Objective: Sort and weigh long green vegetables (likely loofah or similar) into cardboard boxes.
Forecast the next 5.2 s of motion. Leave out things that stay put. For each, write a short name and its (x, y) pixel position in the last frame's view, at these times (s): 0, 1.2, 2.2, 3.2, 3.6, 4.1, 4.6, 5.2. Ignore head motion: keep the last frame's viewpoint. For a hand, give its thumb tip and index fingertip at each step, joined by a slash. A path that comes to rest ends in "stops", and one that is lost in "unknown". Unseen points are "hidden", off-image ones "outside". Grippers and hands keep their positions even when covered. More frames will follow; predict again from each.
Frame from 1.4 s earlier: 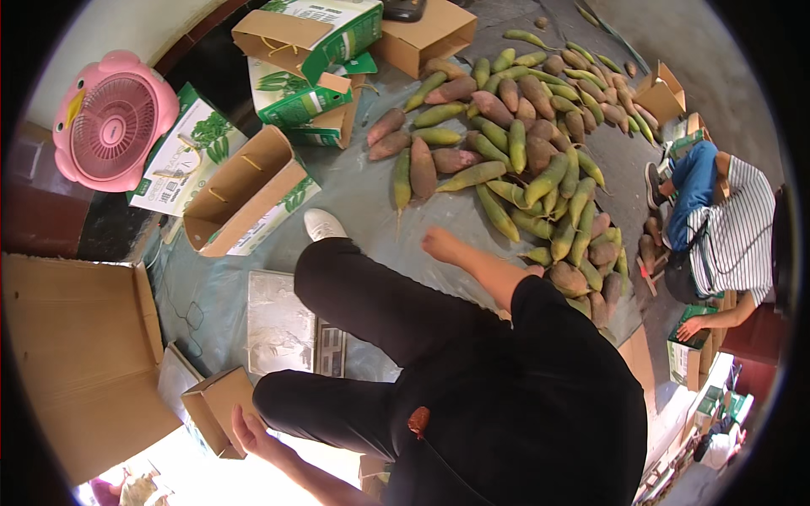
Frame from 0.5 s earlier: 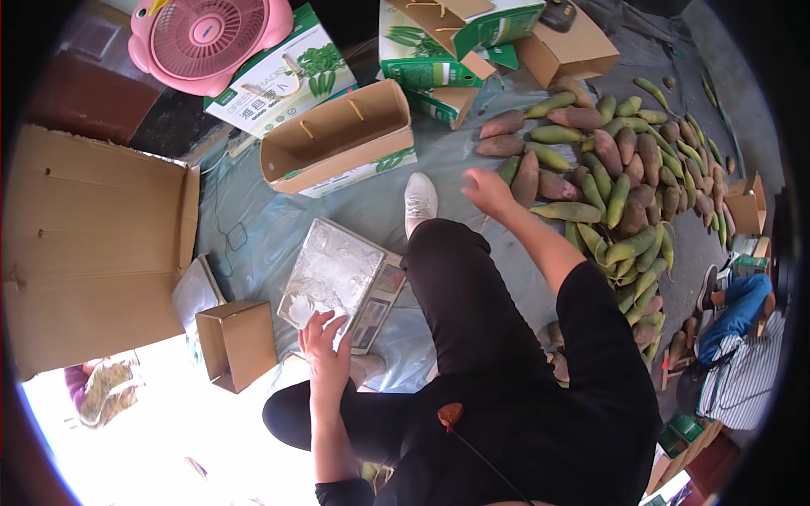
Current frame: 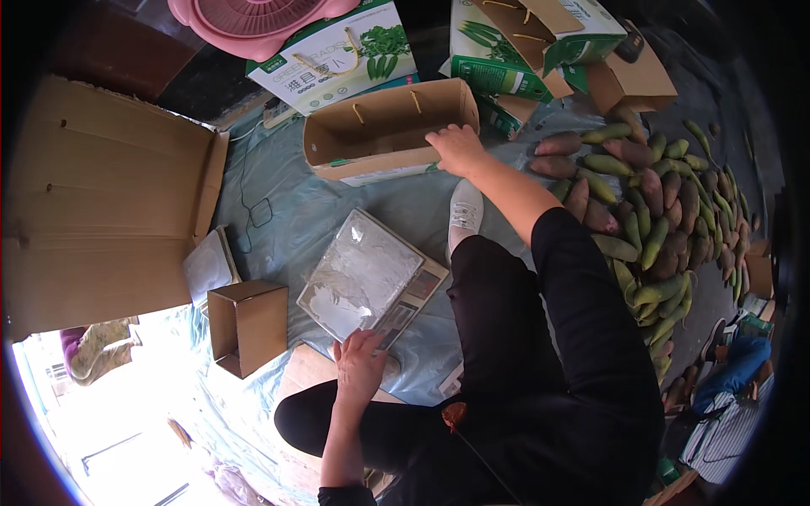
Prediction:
long cardboard gift box with yellow handles: (390, 132) (327, 293) (317, 288) (336, 286) (335, 289) (335, 290) (336, 292) (337, 297)
curved green radish: (658, 291) (658, 291) (658, 291) (659, 289) (630, 252) (350, 240) (330, 343) hidden
left hand: (385, 355)/(381, 336) (347, 348)/(338, 340) (336, 342)/(327, 328) (346, 344)/(334, 333) (350, 343)/(342, 337) (350, 343)/(345, 336) (349, 346)/(352, 343) (357, 343)/(347, 334)
right hand: (444, 158)/(436, 145) (386, 286)/(384, 283) (582, 293)/(584, 290) (642, 282)/(636, 288) (621, 266)/(614, 264) (442, 234)/(430, 202) (354, 314)/(350, 300) (371, 246)/(353, 226)

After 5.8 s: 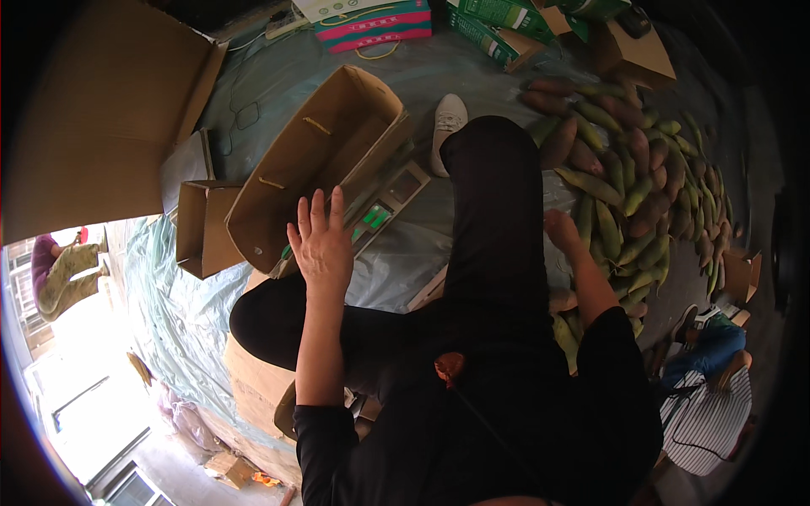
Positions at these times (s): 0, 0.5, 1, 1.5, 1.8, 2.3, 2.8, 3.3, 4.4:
slender green radish: (585, 221) (585, 221) (585, 221) (585, 221) (585, 221) (586, 227) (581, 217) (569, 225) (313, 204)
left hand: (346, 230)/(338, 189) (340, 236)/(339, 196) (355, 236)/(336, 197) (327, 232)/(311, 207) (332, 229)/(318, 204) (320, 239)/(306, 214) (325, 240)/(309, 217) (332, 236)/(319, 215) (344, 247)/(323, 212)
right hand: (542, 221)/(544, 215) (542, 254)/(542, 249) (546, 245)/(543, 245) (531, 260)/(533, 260) (564, 283)/(565, 279) (576, 259)/(581, 261) (561, 239)/(569, 244) (569, 251)/(566, 255) (312, 198)/(309, 182)

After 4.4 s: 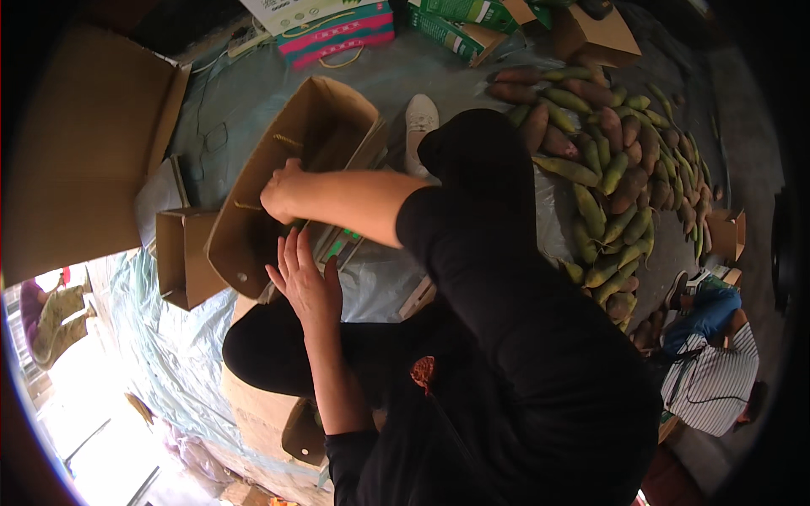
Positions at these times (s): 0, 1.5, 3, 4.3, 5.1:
plump reddish-brown radish: hidden (551, 288) (422, 49) hidden hidden
left hand: (328, 263)/(303, 230) (500, 299)/(519, 265) (330, 264)/(293, 234) (313, 255)/(275, 224) (309, 254)/(263, 227)
right hand: (289, 216)/(284, 200) (571, 298)/(571, 288) (438, 78)/outside (540, 177)/(543, 168) (556, 314)/(559, 308)

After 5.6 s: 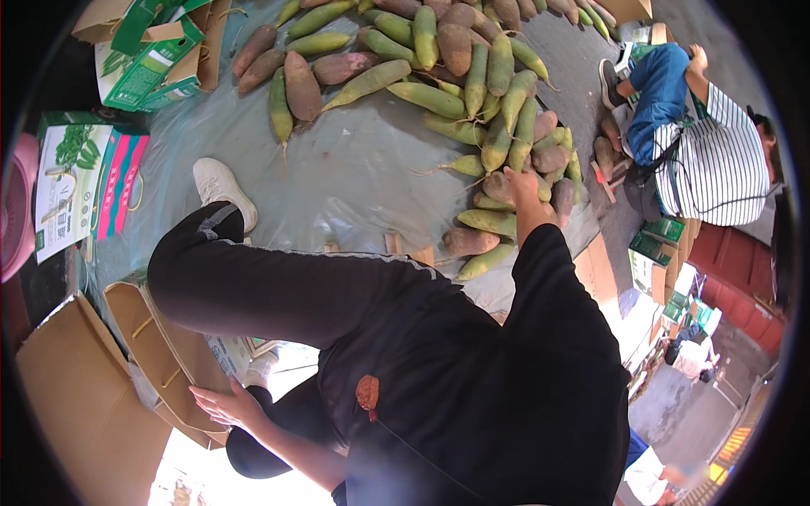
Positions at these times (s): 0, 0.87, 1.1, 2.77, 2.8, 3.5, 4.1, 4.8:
long green radish: (521, 137) (517, 111) (446, 81) hidden hidden hidden hidden (194, 363)
yellowish-green radish: (491, 223) (491, 223) (491, 223) (491, 223) (491, 223) (491, 223) (489, 219) (358, 147)
left hand: (228, 378)/(189, 389) (237, 377)/(193, 381) (236, 381)/(196, 384) (240, 390)/(202, 397) (240, 392)/(202, 398) (237, 391)/(200, 397) (241, 390)/(203, 395) (246, 385)/(208, 391)
right hand: (503, 167)/(513, 174) (515, 131)/(505, 136) (461, 117)/(454, 114) (310, 133)/(309, 125) (340, 137)/(340, 131) (479, 219)/(470, 207) (488, 223)/(478, 207) (379, 139)/(370, 105)

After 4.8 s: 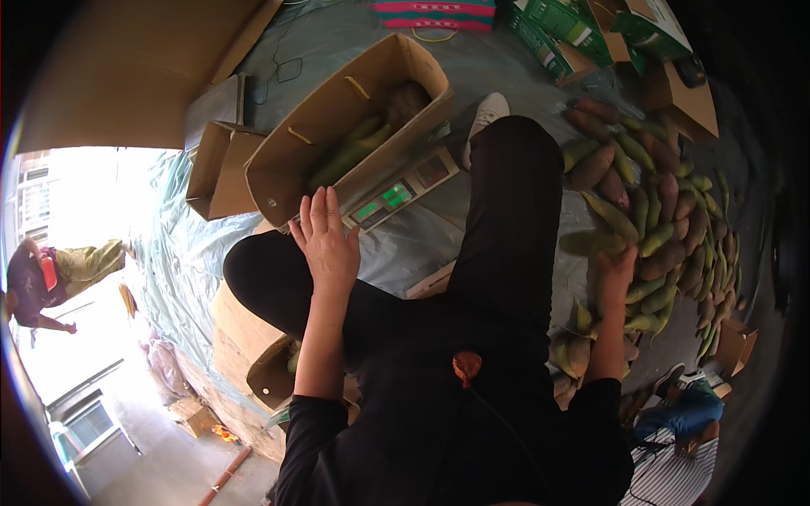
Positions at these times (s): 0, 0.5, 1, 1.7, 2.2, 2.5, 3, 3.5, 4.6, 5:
yellowish-green radish: (592, 243) (472, 35) (322, 130) hidden hidden hidden hidden (350, 159) stops
green radish with long root: (646, 289) (646, 289) (646, 289) (646, 289) (646, 289) (646, 289) (642, 291) (644, 269) (370, 112) (330, 127)
left hand: (353, 230)/(329, 190) (356, 228)/(332, 188) (360, 226)/(337, 185) (350, 220)/(327, 184) (339, 219)/(323, 182) (339, 220)/(323, 184) (340, 222)/(324, 183) (348, 228)/(331, 191) (357, 231)/(340, 194) (358, 233)/(339, 194)
right hand: (601, 254)/(621, 238) (534, 37)/outside (329, 135)/(312, 107) (599, 215)/(603, 209) (603, 298)/(604, 300) (621, 294)/(616, 299) (622, 296)/(618, 301) (667, 273)/(660, 278) (342, 86)/(363, 88) (293, 112)/(313, 108)

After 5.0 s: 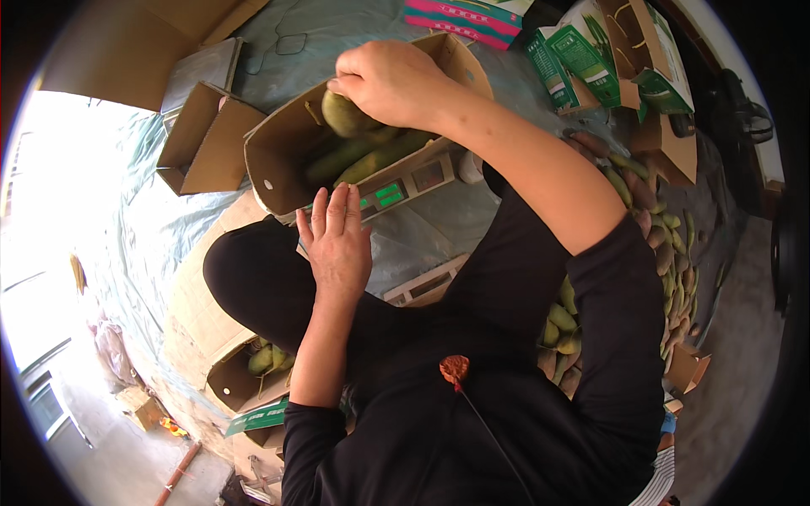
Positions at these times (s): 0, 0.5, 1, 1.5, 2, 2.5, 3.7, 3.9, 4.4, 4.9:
thick pale green radish: hidden hidden hidden (572, 342) (565, 344) (585, 317) (443, 79) (403, 124) stops
left hand: (362, 233)/(352, 187) (355, 224)/(347, 182) (355, 213)/(346, 178) (350, 210)/(349, 180) (349, 210)/(349, 175) (344, 218)/(340, 180) (350, 218)/(344, 182) (348, 220)/(341, 183) (453, 253)/(466, 221) (537, 131)/(534, 140)
right hand: (333, 84)/(352, 86) (553, 77)/(544, 75) (562, 287)/(564, 286) (538, 350)/(537, 342) (549, 338)/(549, 342) (584, 306)/(585, 307) (447, 19)/(435, 28) (420, 108)/(405, 66) (612, 132)/(607, 122) (572, 220)/(571, 214)

